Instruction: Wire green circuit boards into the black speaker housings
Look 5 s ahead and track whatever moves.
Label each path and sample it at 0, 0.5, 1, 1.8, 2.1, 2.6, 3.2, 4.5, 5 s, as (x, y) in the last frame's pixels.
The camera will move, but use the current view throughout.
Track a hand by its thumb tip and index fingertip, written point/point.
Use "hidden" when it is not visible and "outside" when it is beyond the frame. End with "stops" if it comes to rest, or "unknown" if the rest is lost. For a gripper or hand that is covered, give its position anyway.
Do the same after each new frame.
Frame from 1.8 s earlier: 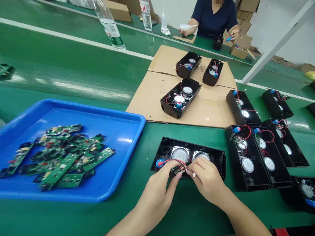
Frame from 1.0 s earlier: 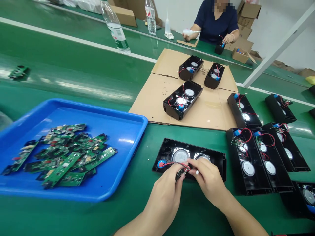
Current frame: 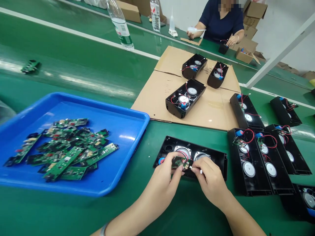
green circuit board: (181, 163) (180, 163) (161, 188) (156, 191) (156, 186) (165, 182) (167, 179) (169, 183) (170, 184)
black tweezers: hidden hidden hidden (139, 150) (211, 151) (213, 204) (216, 210) (213, 204) (214, 212)
left hand: (182, 164)/(185, 160) (184, 162)/(180, 155) (164, 191)/(166, 183) (157, 192)/(158, 184) (158, 184)/(157, 180) (168, 179)/(164, 175) (171, 177)/(167, 171) (174, 180)/(172, 174) (176, 182)/(174, 175)
right hand: (196, 167)/(191, 174) (200, 161)/(194, 163) (152, 165)/(155, 175) (137, 141)/(143, 145) (200, 148)/(182, 142) (195, 213)/(182, 196) (194, 202)/(185, 199) (186, 200)/(182, 202) (187, 204)/(183, 209)

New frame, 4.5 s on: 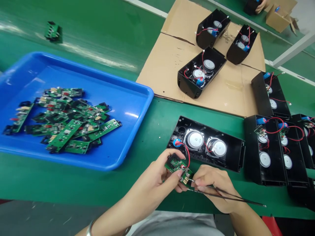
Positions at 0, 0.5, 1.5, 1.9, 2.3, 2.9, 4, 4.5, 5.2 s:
green circuit board: (179, 170) (180, 170) (180, 167) (177, 169) (178, 173) (187, 163) (197, 147) (200, 147) (199, 147)
black tweezers: (226, 196) (228, 204) (239, 200) (158, 103) (157, 124) (154, 122) stops
left hand: (185, 168)/(183, 161) (187, 169)/(184, 161) (185, 165)/(181, 157) (186, 167)/(176, 157) (186, 170)/(178, 161) (192, 162)/(184, 153) (199, 152)/(200, 141) (197, 151)/(203, 145) (199, 150)/(203, 143)
right hand: (198, 189)/(195, 193) (199, 194)/(195, 199) (232, 194)/(226, 191) (156, 123)/(149, 97) (145, 121)/(135, 122) (210, 157)/(205, 148) (209, 152)/(202, 156) (211, 154)/(202, 158) (214, 149)/(208, 147)

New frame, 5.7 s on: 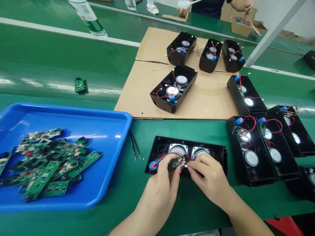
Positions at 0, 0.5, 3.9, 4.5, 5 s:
green circuit board: (178, 163) (176, 163) (272, 73) stops
green circuit board: (80, 85) (80, 85) (111, 83) (139, 162) (155, 163)
black speaker housing: (173, 88) (173, 88) (186, 171) (188, 166) (188, 166)
left hand: (178, 167)/(176, 156) (180, 165)/(179, 156) (98, 78)/(98, 77) (84, 204)/(105, 166) (118, 191)/(125, 165)
right hand: (190, 166)/(184, 169) (191, 166)/(186, 169) (150, 203)/(159, 178) (109, 176)/(116, 159) (114, 179)/(110, 185)

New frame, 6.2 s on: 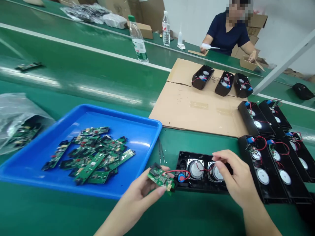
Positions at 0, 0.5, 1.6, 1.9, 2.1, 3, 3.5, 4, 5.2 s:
green circuit board: (161, 178) (196, 196) (204, 179) (203, 181) (203, 180) (204, 176) (197, 174) (203, 181) (202, 178)
left hand: (166, 182)/(168, 170) (201, 200)/(199, 187) (207, 182)/(210, 172) (205, 182)/(213, 175) (206, 181)/(212, 175) (207, 178)/(210, 170) (201, 174)/(201, 169) (204, 181)/(208, 177) (204, 178)/(208, 184)
right hand: (216, 162)/(209, 159) (204, 166)/(198, 167) (212, 182)/(206, 187) (211, 179)/(207, 182) (212, 179)/(206, 179) (212, 176)/(210, 171) (212, 177)/(210, 179) (210, 179)/(208, 179) (209, 175)/(204, 176)

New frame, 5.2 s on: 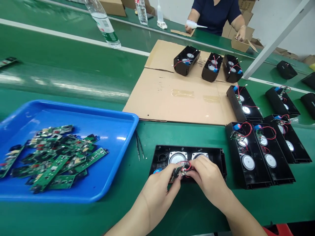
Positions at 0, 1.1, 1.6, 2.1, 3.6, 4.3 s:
green circuit board: (178, 172) (170, 173) outside hidden hidden hidden
black speaker housing: (188, 164) (184, 171) (283, 84) (260, 103) hidden hidden
black speaker housing: (187, 60) (187, 60) (187, 60) (187, 59) hidden (186, 167)
black speaker housing: (212, 67) (212, 67) (212, 67) (212, 67) hidden (173, 104)
black speaker housing: (232, 68) (232, 68) (232, 68) (232, 68) hidden (206, 105)
left hand: (180, 173)/(185, 178) (173, 179)/(166, 160) (183, 86)/(181, 77) (184, 75)/(185, 64) unknown
right hand: (187, 169)/(184, 169) (192, 195)/(195, 161) (274, 105)/(304, 90) (254, 101)/(268, 98) unknown

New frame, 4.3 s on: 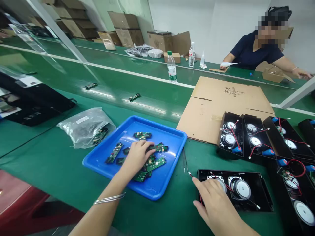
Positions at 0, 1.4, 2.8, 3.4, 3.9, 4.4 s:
black speaker housing: (235, 191) (232, 188) (232, 188) (232, 188) (232, 188) (222, 185)
green circuit board: (147, 155) (192, 172) (195, 187) (194, 191) (193, 191) (214, 206)
left hand: (155, 149)/(156, 147) (188, 176)/(196, 174) (198, 187)/(198, 179) (201, 192)/(199, 187) (197, 193)/(195, 179) (220, 211)/(213, 198)
right hand: (201, 195)/(192, 180) (201, 182)/(196, 189) (205, 190)/(199, 186) (203, 192)/(197, 191) (209, 207)/(206, 179) (224, 210)/(227, 182)

